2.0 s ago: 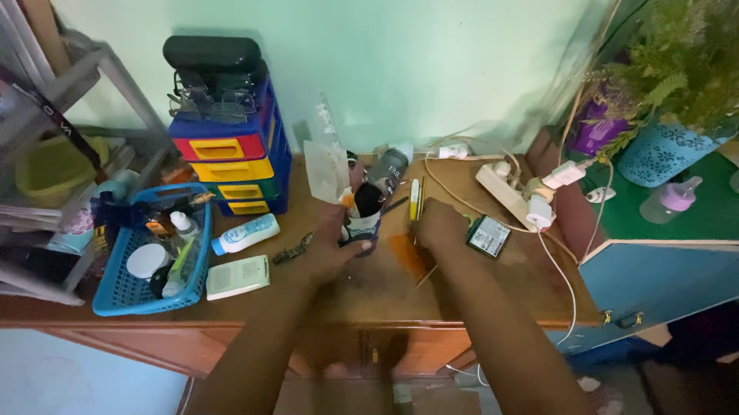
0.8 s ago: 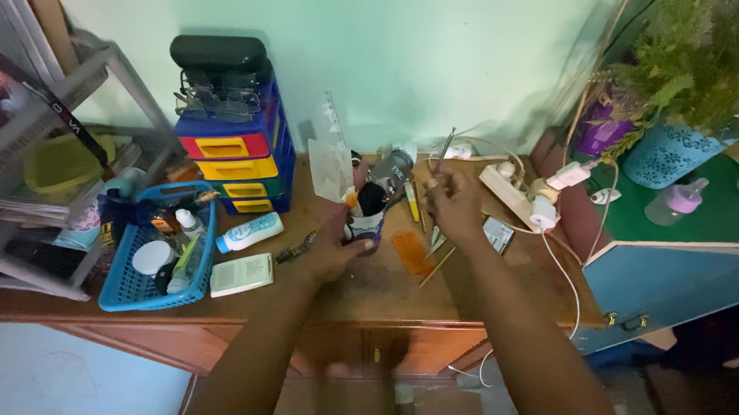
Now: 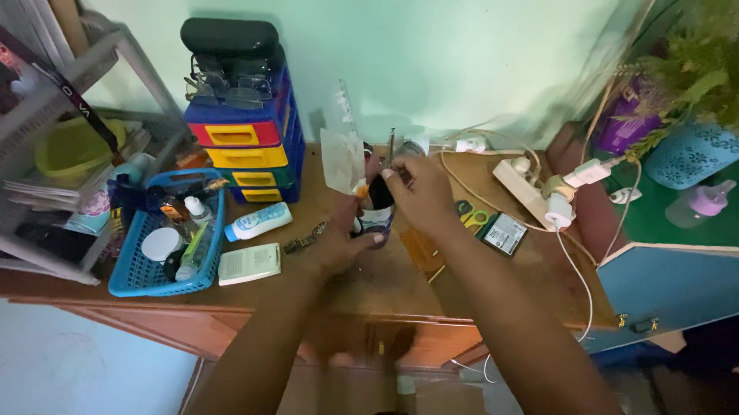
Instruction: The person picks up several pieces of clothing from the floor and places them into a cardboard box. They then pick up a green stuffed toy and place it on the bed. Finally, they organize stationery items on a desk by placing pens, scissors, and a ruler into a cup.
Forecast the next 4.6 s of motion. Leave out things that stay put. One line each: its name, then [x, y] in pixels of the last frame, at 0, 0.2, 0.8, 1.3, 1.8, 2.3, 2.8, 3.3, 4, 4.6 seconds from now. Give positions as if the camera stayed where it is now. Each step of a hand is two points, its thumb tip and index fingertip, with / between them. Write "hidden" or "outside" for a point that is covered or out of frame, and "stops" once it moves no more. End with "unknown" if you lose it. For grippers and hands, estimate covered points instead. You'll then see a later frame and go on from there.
purple and blue cartoon cup: [374, 219] [373, 220] [371, 220] [367, 217] [372, 217] [372, 215] [367, 210] [366, 206] [369, 213] [371, 215]
long wooden pencil: [436, 274] [436, 274] [436, 274] [436, 274] [436, 274] [436, 274] [462, 276] [481, 273] [427, 157] [361, 186]
left hand: [394, 227]/[370, 186] [395, 228]/[375, 205] [391, 231]/[365, 194] [389, 230]/[368, 211] [389, 227]/[365, 190] [390, 224]/[362, 189] [390, 219]/[365, 185] [388, 221]/[363, 181] [389, 221]/[365, 182] [388, 226]/[370, 199]
right hand: [387, 168]/[390, 168] [381, 178]/[385, 174] [405, 163]/[406, 156] [471, 195]/[474, 198] [443, 229]/[474, 204] [464, 220]/[478, 214] [446, 229]/[471, 220] [462, 212]/[470, 216] [466, 110]/[467, 104] [380, 167]/[380, 153]

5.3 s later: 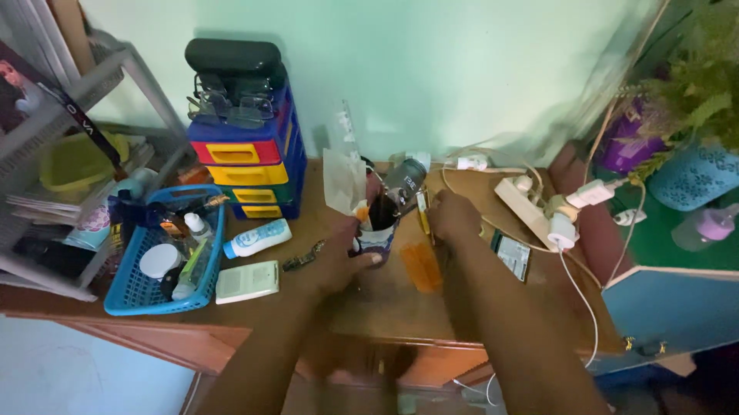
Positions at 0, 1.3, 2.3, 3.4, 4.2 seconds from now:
short brown pencil: [430, 219] [408, 230] [405, 173] hidden hidden
yellow and white pen: [423, 213] [423, 213] [423, 213] [406, 207] [413, 204]
left hand: [390, 254]/[367, 216] [396, 247]/[372, 220] [401, 243]/[378, 213] [398, 250]/[377, 217] [401, 244]/[376, 232]
right hand: [431, 210]/[437, 198] [425, 216]/[419, 211] [406, 152]/[411, 116] [421, 211]/[419, 205] [429, 213]/[428, 201]

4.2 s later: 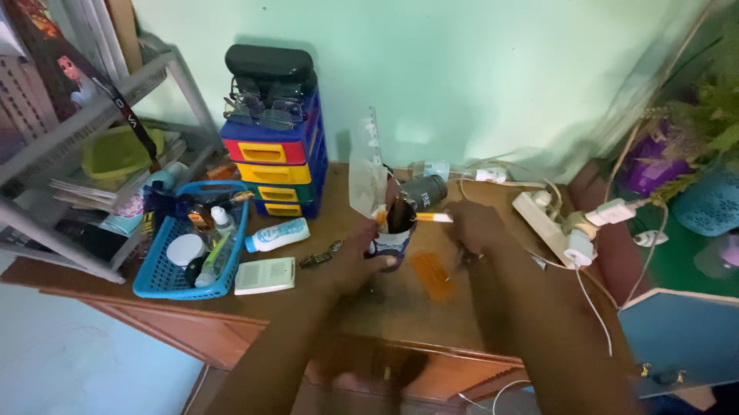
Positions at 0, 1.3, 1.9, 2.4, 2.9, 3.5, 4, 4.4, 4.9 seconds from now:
purple and blue cartoon cup: [391, 242] [394, 246] [397, 245] [392, 245] [405, 253] [396, 256] [421, 283] [420, 283] [413, 269]
yellow and white pen: [433, 217] [396, 216] hidden hidden hidden hidden hidden hidden hidden
green and yellow scissors: [482, 269] [482, 269] [482, 269] [482, 269] [499, 278] [581, 254] [679, 269] [534, 280] [480, 267]
left hand: [419, 255]/[394, 241] [414, 254]/[396, 221] [407, 259]/[386, 220] [415, 259]/[391, 218] [414, 266]/[401, 209] [405, 265]/[383, 213] [416, 304]/[428, 284] [438, 303]/[428, 253] [407, 282]/[411, 217]
right hand: [447, 227]/[447, 215] [397, 200]/[394, 193] [458, 183]/[454, 179] [481, 265]/[488, 234] [459, 266]/[494, 235] [514, 227]/[519, 200] [521, 159]/[544, 122] [444, 196]/[445, 161] [424, 226]/[432, 164]

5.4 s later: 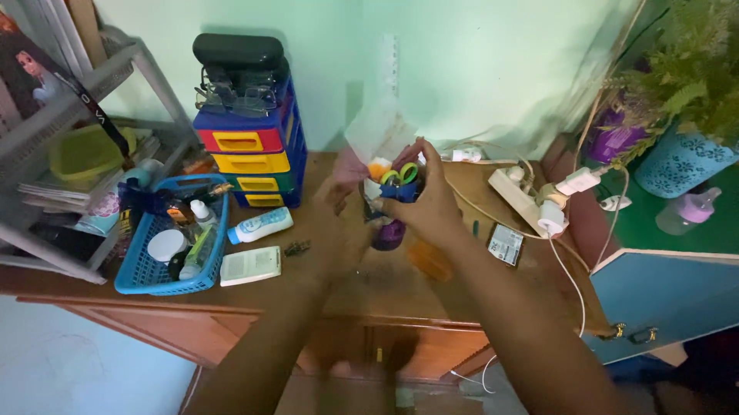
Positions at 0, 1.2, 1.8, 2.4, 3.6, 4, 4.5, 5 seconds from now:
purple and blue cartoon cup: [390, 212] [371, 213] [352, 214] [361, 225] [366, 222] [374, 222] [385, 226] [383, 231]
small black scissors: hidden hidden [437, 209] [459, 154] [378, 193] hidden hidden hidden
teal pen: [476, 229] [476, 229] [476, 229] [476, 229] [476, 229] [476, 229] [461, 203] [447, 178]
left hand: [386, 217]/[370, 181] [386, 224]/[324, 154] [369, 219]/[313, 157] [385, 230]/[330, 165] [379, 231]/[344, 171] [397, 238]/[344, 177] [400, 242]/[353, 184] [400, 246]/[357, 185]
right hand: [372, 205]/[412, 141] [396, 181]/[408, 150] [431, 217]/[448, 205] [465, 151]/[466, 141] [384, 179]/[374, 175] [447, 183]/[447, 175] [458, 232]/[460, 228] [458, 166]/[464, 147]

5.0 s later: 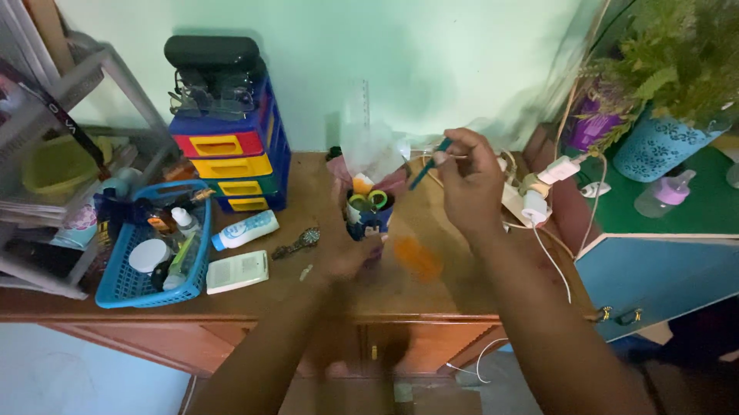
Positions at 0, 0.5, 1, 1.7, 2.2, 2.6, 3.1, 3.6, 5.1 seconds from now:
purple and blue cartoon cup: [368, 221] [371, 217] [365, 222] [318, 196] [324, 206] [321, 215] [318, 213] [320, 220] [332, 233]
teal pen: [430, 165] [389, 179] [383, 189] hidden hidden hidden hidden hidden hidden
black pen: hidden hidden hidden [365, 206] [363, 214] [362, 219] [382, 198] [387, 183] [354, 178]
left hand: [386, 236]/[339, 175] [385, 234]/[336, 171] [386, 239]/[342, 171] [337, 201]/[265, 151] [347, 213]/[283, 165] [343, 221]/[282, 174] [339, 221]/[279, 176] [346, 230]/[284, 185] [355, 242]/[290, 186]
right hand: [441, 152]/[446, 132] [389, 177]/[389, 160] [390, 182]/[384, 174] [402, 186]/[394, 173] [374, 226]/[358, 203] [366, 218]/[363, 208] [383, 193]/[385, 185] [397, 187]/[384, 175] [347, 196]/[349, 185]

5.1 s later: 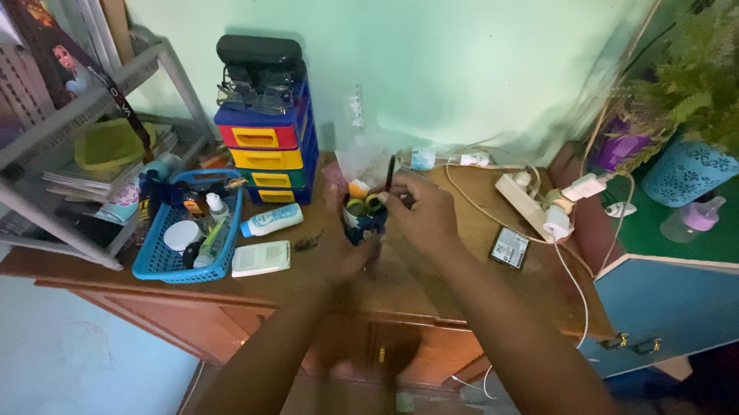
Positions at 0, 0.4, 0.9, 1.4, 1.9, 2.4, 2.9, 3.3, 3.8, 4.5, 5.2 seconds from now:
purple and blue cartoon cup: [365, 224] [368, 222] [378, 211] [409, 217] [471, 217] [486, 212] stops
black pen: [389, 175] [380, 186] [398, 191] hidden hidden hidden hidden hidden hidden hidden hidden
gray translucent bottle: [405, 174] [405, 174] [405, 174] [405, 174] [405, 174] [405, 174] [405, 174] [429, 178] [414, 185] [378, 172] [341, 181]
left hand: [384, 238]/[328, 181] [375, 236]/[338, 183] [391, 224]/[346, 170] [418, 233]/[377, 181] [474, 231]/[453, 187] [489, 244]/[468, 204] [453, 220]/[445, 200] [435, 203]/[433, 184] [391, 217]/[404, 182] [390, 199]/[380, 176] [358, 210]/[338, 186]
right hand: [382, 191]/[384, 181] [388, 190]/[396, 166] [398, 192]/[399, 182] [411, 233]/[407, 212] [454, 233]/[472, 198] [467, 229]/[486, 200] [506, 221]/[531, 192] [458, 201]/[459, 178] [423, 219]/[425, 188] [376, 203]/[392, 177] [351, 208]/[374, 190]

